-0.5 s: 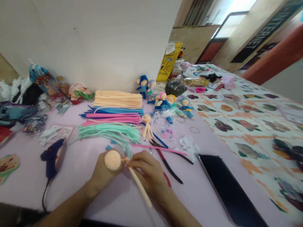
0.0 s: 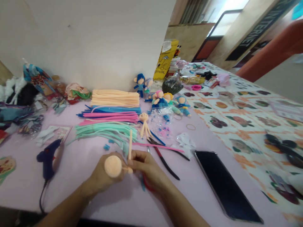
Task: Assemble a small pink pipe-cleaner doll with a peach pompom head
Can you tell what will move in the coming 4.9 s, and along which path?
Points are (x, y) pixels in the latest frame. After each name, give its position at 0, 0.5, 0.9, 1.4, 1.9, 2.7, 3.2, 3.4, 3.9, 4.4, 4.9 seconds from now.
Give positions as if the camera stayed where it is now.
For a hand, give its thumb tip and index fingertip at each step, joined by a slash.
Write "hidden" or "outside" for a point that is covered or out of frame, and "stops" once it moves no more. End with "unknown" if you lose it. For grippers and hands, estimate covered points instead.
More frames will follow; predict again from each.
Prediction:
pink pipe-cleaner doll with peach head: (116, 168) (118, 169) (116, 167) (115, 164) (112, 164) (112, 166) (112, 159) (112, 159) (114, 161) (113, 159) (109, 155)
peach pipe cleaner: (130, 148) (127, 150) (128, 154) (131, 151) (126, 162) (127, 161) (123, 155) (124, 157) (125, 158) (124, 156) (128, 175)
left hand: (128, 172)/(126, 169) (130, 169)/(125, 171) (127, 168)/(123, 170) (125, 162)/(121, 166) (123, 161)/(123, 164) (123, 161)/(122, 162) (122, 154)/(118, 158) (123, 155)/(119, 162) (124, 157)/(120, 160) (122, 156)/(120, 161) (118, 151)/(115, 155)
right hand: (126, 161)/(131, 165) (132, 162)/(128, 166) (130, 161)/(128, 167) (129, 163)/(126, 165) (128, 160)/(129, 168) (127, 159)/(128, 165) (125, 157)/(124, 161) (127, 158)/(126, 165) (127, 159)/(125, 167) (124, 160)/(124, 167) (126, 164)/(118, 163)

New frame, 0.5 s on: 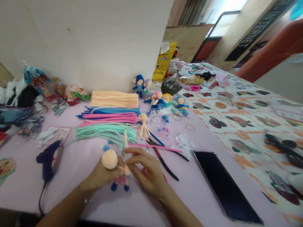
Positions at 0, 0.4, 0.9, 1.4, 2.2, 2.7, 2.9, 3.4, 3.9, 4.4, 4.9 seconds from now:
pink pipe-cleaner doll with peach head: (116, 170) (115, 168) (113, 165) (110, 164) (111, 166) (111, 159) (111, 160) (113, 162) (111, 159) (108, 156) (119, 169)
peach pipe cleaner: (126, 150) (127, 154) (129, 151) (125, 163) (125, 161) (122, 156) (123, 157) (124, 158) (123, 156) (127, 176) (132, 166)
left hand: (128, 170)/(124, 171) (126, 168)/(122, 170) (124, 162)/(119, 167) (122, 161)/(121, 164) (122, 162)/(120, 163) (120, 154)/(117, 158) (122, 156)/(117, 162) (123, 157)/(119, 161) (121, 156)/(119, 161) (117, 152)/(114, 155) (125, 169)/(124, 167)
right hand: (130, 162)/(126, 166) (129, 161)/(127, 167) (127, 164)/(124, 165) (126, 160)/(127, 168) (125, 159)/(127, 165) (123, 157)/(122, 162) (126, 159)/(124, 166) (126, 160)/(124, 167) (123, 160)/(122, 168) (124, 164)/(116, 163) (127, 165)/(127, 169)

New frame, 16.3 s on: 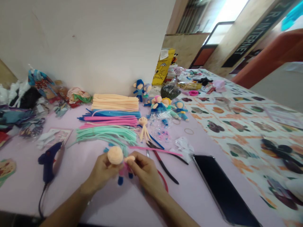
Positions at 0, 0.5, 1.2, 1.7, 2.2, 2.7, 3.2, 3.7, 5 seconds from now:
pink pipe-cleaner doll with peach head: (120, 164) (119, 160) (120, 162) (126, 172) (126, 178) (124, 170) (119, 161) (120, 161) (118, 164)
left hand: (124, 162)/(121, 163) (120, 156)/(119, 158) (124, 162)/(123, 159) (132, 178)/(127, 173) (124, 175)/(128, 173) (126, 170)/(125, 170) (125, 162)/(120, 164) (123, 162)/(120, 162) (123, 164)/(120, 159)
right hand: (125, 158)/(130, 167) (129, 158)/(131, 158) (130, 163)/(126, 166) (129, 170)/(133, 167) (129, 171)/(130, 170) (125, 163)/(132, 169) (125, 161)/(128, 164) (125, 156)/(128, 165) (125, 163)/(131, 171)

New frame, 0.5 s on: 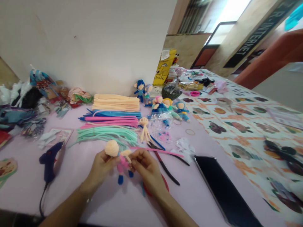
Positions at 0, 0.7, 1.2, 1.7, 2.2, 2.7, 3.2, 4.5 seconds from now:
pink pipe-cleaner doll with peach head: (119, 161) (120, 162) (126, 173) (126, 178) (124, 171) (119, 161) (120, 161) (119, 165)
left hand: (121, 156)/(120, 158) (125, 162)/(123, 159) (133, 178)/(128, 173) (125, 175)/(128, 174) (127, 171)/(126, 171) (125, 162)/(121, 164) (124, 163)/(121, 162) (124, 164)/(121, 159)
right hand: (130, 158)/(132, 158) (130, 163)/(126, 167) (130, 170)/(134, 168) (130, 171)/(131, 170) (125, 164)/(133, 169) (126, 161)/(128, 165) (126, 156)/(128, 166) (126, 163)/(132, 171)

